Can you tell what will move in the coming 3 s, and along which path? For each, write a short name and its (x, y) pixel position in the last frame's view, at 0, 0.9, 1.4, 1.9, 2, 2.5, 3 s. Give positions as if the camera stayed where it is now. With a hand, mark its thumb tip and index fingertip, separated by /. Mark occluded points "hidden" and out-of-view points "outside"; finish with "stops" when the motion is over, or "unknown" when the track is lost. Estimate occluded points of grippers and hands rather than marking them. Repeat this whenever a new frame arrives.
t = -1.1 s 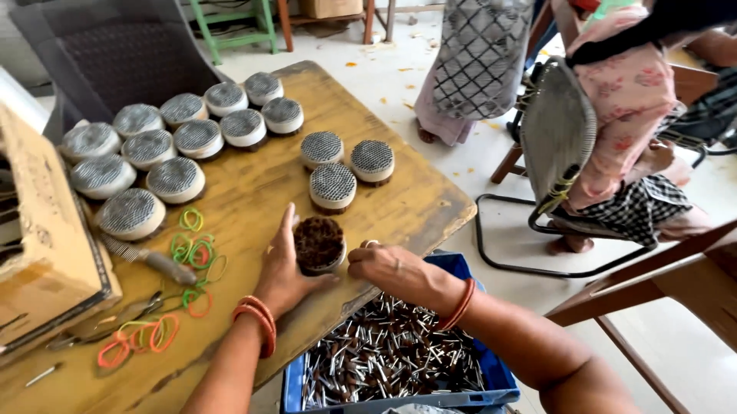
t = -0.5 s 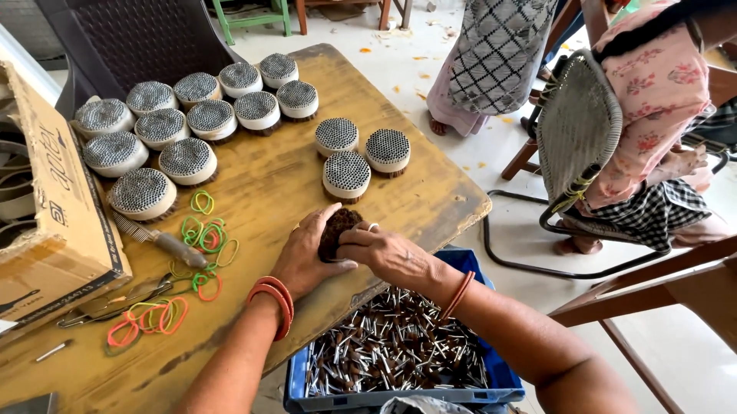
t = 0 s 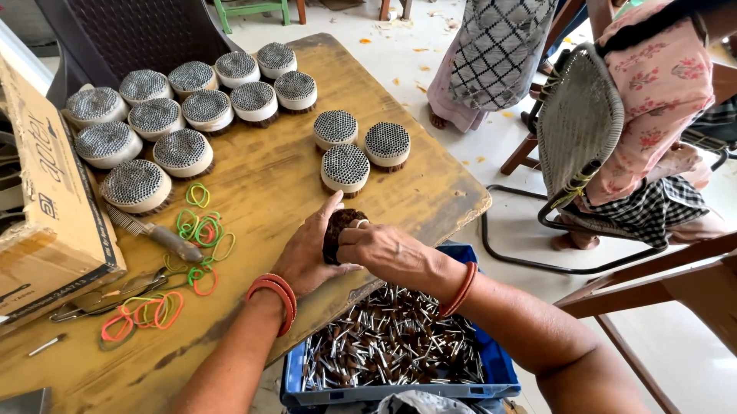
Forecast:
loose brush tips with silver ferrules: hidden hidden (386, 251) (390, 282) (388, 304) (362, 244) (360, 250)
left hand: (358, 271)/(335, 192) (362, 260)/(303, 183) (381, 252)/(356, 183) (367, 215)/(361, 212) (345, 200)/(342, 199) (334, 200)/(352, 209) (330, 199)/(348, 207)
right hand: (357, 257)/(340, 257) (345, 259)/(350, 178) (399, 256)/(398, 241) (401, 287)/(403, 279) (401, 304)/(401, 297) (384, 247)/(380, 226) (391, 263)/(389, 243)

